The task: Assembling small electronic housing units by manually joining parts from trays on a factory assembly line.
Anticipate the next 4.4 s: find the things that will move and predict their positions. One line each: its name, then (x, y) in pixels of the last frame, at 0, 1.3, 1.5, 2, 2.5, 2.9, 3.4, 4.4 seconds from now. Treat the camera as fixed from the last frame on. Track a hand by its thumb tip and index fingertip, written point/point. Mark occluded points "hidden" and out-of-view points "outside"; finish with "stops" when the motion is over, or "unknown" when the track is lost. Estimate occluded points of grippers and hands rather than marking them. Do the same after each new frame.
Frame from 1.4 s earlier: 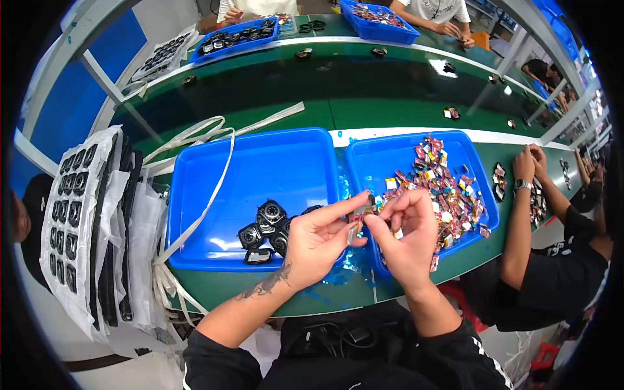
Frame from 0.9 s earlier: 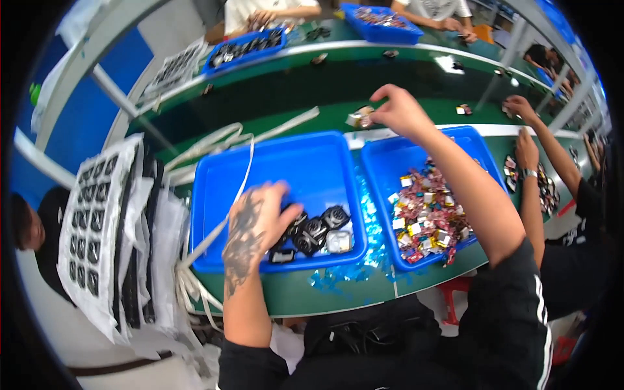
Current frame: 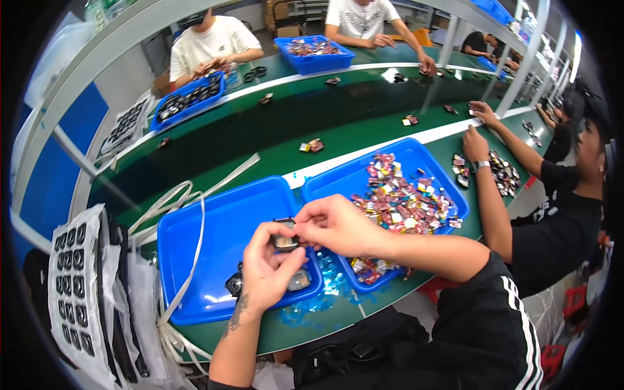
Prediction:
black plastic housing: (285, 237) (282, 237) (295, 245) (293, 249) (305, 256) (306, 261) (298, 251) (313, 233)
small circuit board with battery: hidden (389, 180) (375, 196) (382, 197) (325, 244) (327, 242) (316, 233) (318, 244)
left hand: (302, 252)/(292, 230) (295, 238)/(286, 207) (316, 248)/(314, 219) (311, 244)/(313, 229) (327, 254)/(327, 248) (327, 255)/(325, 247) (319, 242)/(321, 241) (314, 250)/(310, 217)
right hand: (297, 229)/(295, 232) (383, 182)/(388, 180) (372, 196)/(376, 195) (376, 198)/(381, 196) (333, 241)/(334, 238) (331, 245)/(335, 237) (344, 257)/(340, 249) (326, 244)/(324, 237)

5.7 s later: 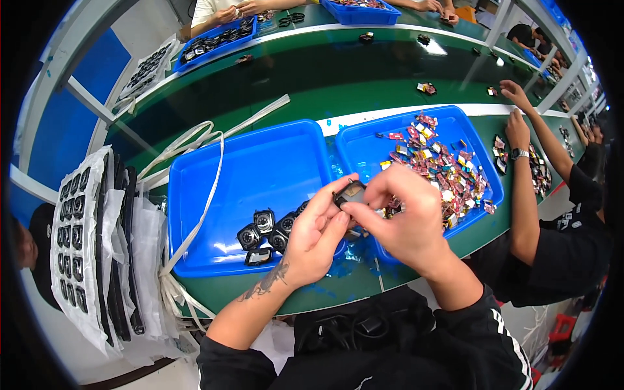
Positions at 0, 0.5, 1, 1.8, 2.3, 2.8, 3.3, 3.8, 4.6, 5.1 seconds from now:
black plastic housing: (349, 194) (338, 196) (347, 196) (353, 195) (343, 192) (340, 106) (366, 97) stops
small circuit board with battery: (357, 230) (359, 217) (356, 208) (358, 207) (347, 199) (335, 109) (362, 102) stops
black plastic housing: hidden hidden hidden hidden hidden hidden (264, 237) (251, 247) (334, 204) (328, 193)
left hand: (348, 217)/(351, 179) (348, 220)/(359, 200) (350, 216)/(359, 193) (350, 218)/(359, 184) (344, 211)/(327, 165) (275, 230)/(259, 213) (269, 242)/(259, 227) (260, 259)/(249, 219) (333, 232)/(353, 232) (326, 196)/(329, 192)
right hand: (355, 205)/(370, 194) (369, 216)/(366, 203) (366, 206)/(374, 192) (367, 206)/(389, 208) (351, 204)/(355, 175) (340, 108)/(347, 91) (376, 122)/(376, 114) (346, 237)/(347, 224) (335, 205)/(322, 183) (354, 201)/(350, 174)

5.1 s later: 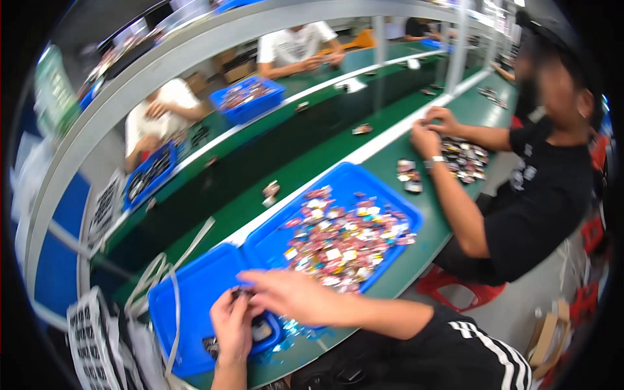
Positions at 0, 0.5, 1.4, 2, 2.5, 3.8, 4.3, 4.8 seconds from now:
black plastic housing: (241, 294) (231, 301) (234, 299) (238, 307) (230, 293) (234, 291) (233, 299) (241, 308)
small circuit board with battery: hidden hidden (247, 298) (249, 304) (246, 293) (274, 288) (273, 312) (260, 317)
left hand: (243, 296)/(248, 291) (228, 296)/(227, 292) (250, 306)/(252, 308) (257, 313)/(254, 312) (244, 294)/(249, 291) (235, 297)/(226, 278) (232, 301)/(216, 282) (245, 309)/(232, 289)
right hand: (257, 295)/(247, 277) (272, 233)/(274, 231) (246, 301)/(244, 294) (249, 305)/(251, 297) (272, 288)/(271, 285) (272, 281)/(265, 278) (274, 300)/(263, 293) (266, 324)/(259, 318)

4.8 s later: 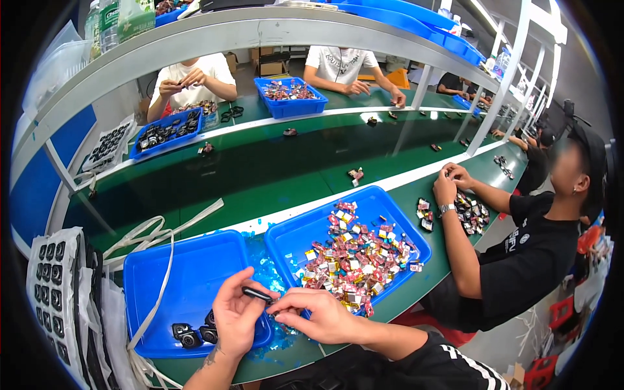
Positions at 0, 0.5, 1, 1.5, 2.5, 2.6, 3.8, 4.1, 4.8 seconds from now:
black plastic housing: (257, 294) (232, 282) (293, 277) (289, 275) (284, 282) (282, 280) (248, 270) (242, 280) (257, 276)
small circuit board with battery: (274, 308) (287, 298) (300, 288) (294, 295) hidden hidden (261, 291) (255, 300) (264, 290)
left hand: (261, 297)/(255, 273) (240, 283)/(238, 276) (282, 295)/(281, 272) (279, 298)/(278, 269) (279, 301)/(276, 279) (278, 300)/(275, 278) (236, 273)/(233, 264) (237, 280)/(236, 269) (254, 293)/(248, 270)
right hand: (279, 317)/(272, 309) (279, 309)/(272, 302) (296, 285)/(300, 279) (284, 288)/(287, 284) (274, 294)/(299, 289) (273, 292)/(295, 286) (443, 172)/(446, 174) (437, 193)/(444, 180) (274, 295)/(276, 289)

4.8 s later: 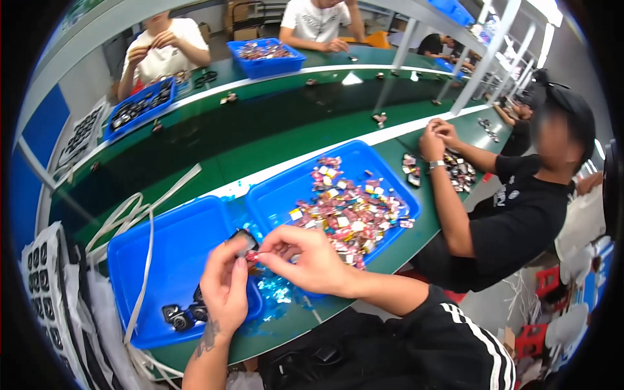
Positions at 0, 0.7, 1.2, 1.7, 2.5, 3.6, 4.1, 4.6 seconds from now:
black plastic housing: (244, 242) (253, 249) (247, 249) (243, 198) (275, 141) stops
small circuit board with battery: (253, 256) (249, 254) (244, 251) (241, 199) (272, 138) stops
black plastic housing: hidden hidden hidden hidden (240, 241) (227, 244) (227, 248) (253, 252)
small circuit board with battery: hidden hidden hidden hidden hidden (332, 183) (330, 192) (269, 256)
left hand: (241, 260)/(233, 235) (275, 265)/(275, 245) (267, 258)/(253, 227) (239, 259)/(220, 238) (228, 244)/(236, 245) (236, 250)/(243, 238) (249, 261)/(249, 246) (277, 270)/(274, 259)
right hand: (263, 260)/(264, 253) (282, 255)/(285, 240) (280, 252)/(286, 229) (264, 196)/(261, 171) (246, 232)/(245, 223) (332, 183)/(336, 179) (324, 202)/(330, 198) (272, 258)/(274, 252)

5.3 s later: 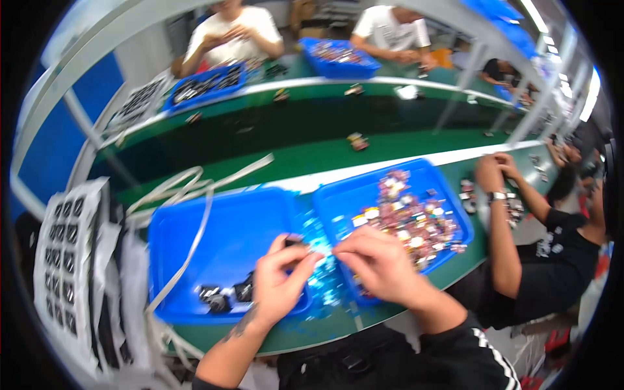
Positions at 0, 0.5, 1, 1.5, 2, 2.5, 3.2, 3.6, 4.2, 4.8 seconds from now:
black plastic housing: (295, 244) (307, 256) (321, 243) (323, 243) (328, 247) (332, 255) (328, 255) (328, 252) (328, 255) (309, 160)
small circuit board with battery: (331, 253) (346, 260) (326, 257) (328, 261) (336, 266) (337, 277) (341, 274) (331, 267) (329, 259) (300, 162)
left hand: (316, 262)/(320, 256) (303, 259)/(314, 241) (322, 262)/(318, 229) (323, 264)/(321, 230) (327, 269)/(325, 236) (326, 271)/(327, 238) (330, 273)/(337, 257) (333, 272)/(338, 254) (325, 268)/(320, 233) (266, 278)/(258, 261)
right hand: (342, 264)/(335, 254) (346, 266)/(349, 255) (329, 254)/(330, 247) (326, 254)/(328, 247) (330, 255)/(336, 251) (331, 256)/(358, 250) (352, 268)/(353, 260) (344, 268)/(354, 253) (334, 261)/(342, 243) (310, 162)/(318, 144)

